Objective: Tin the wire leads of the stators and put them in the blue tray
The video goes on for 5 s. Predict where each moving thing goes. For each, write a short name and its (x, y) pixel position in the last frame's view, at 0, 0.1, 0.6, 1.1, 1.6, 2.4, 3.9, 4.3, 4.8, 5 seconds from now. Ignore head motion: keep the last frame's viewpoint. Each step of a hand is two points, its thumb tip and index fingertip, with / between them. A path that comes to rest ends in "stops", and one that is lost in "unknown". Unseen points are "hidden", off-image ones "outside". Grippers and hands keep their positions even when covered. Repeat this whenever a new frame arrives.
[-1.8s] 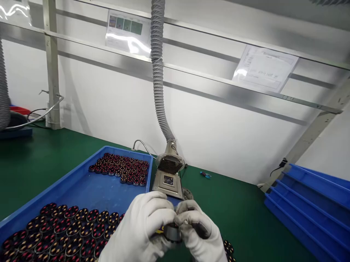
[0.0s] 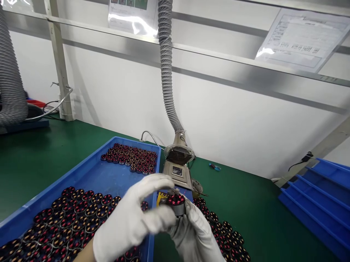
round stator with red and copper windings: (176, 204) (174, 212) (171, 206) (168, 201) (179, 204) (177, 206) (177, 205) (168, 207) (173, 208) (170, 211)
left hand: (163, 208)/(174, 189) (171, 219)/(183, 195) (161, 193)/(167, 192) (164, 202)/(171, 194) (171, 218)/(180, 192) (175, 213)/(178, 199) (166, 205)/(175, 200) (154, 192)/(161, 196) (165, 207)/(178, 197) (161, 199)/(171, 204)
right hand: (187, 206)/(175, 193) (186, 204)/(175, 195) (177, 207)/(171, 191) (173, 203)/(169, 191) (191, 204)/(181, 193) (187, 200)/(176, 195) (186, 205)/(178, 192) (176, 205)/(171, 194) (182, 213)/(175, 191) (179, 214)/(170, 191)

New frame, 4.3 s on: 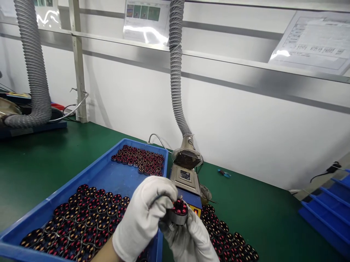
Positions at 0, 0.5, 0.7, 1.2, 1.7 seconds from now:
left hand: (166, 194)/(173, 199) (177, 210)/(189, 201) (172, 201)/(182, 207) (181, 206)/(183, 216) (171, 212)/(182, 213)
right hand: (186, 209)/(180, 198) (194, 217)/(185, 196) (191, 218)/(180, 195) (189, 212)/(183, 197) (192, 215)/(181, 195)

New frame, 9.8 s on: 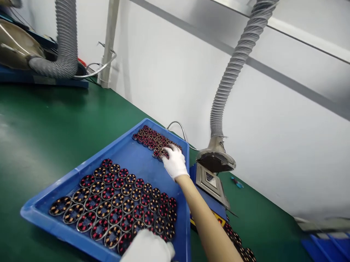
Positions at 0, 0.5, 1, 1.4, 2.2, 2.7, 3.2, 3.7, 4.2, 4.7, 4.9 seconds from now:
round stator with red and copper windings: hidden outside (221, 261) outside outside outside outside outside outside outside (278, 260)
right hand: (163, 157)/(163, 151) outside (214, 253)/(213, 254) outside outside outside/(288, 242) outside/(269, 235) outside/(279, 241) outside/(265, 231) (280, 261)/(257, 229) outside/(268, 234)

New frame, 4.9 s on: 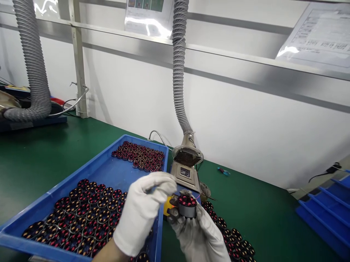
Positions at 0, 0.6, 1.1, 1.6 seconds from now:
round stator with red and copper windings: (187, 205) (187, 210) (193, 209) (182, 214)
left hand: (170, 191)/(178, 188) (175, 192)/(179, 191) (177, 209)/(186, 203) (187, 193)/(191, 192)
right hand: (196, 205)/(186, 192) (199, 208)/(186, 200) (195, 214)/(194, 195) (180, 212)/(190, 213)

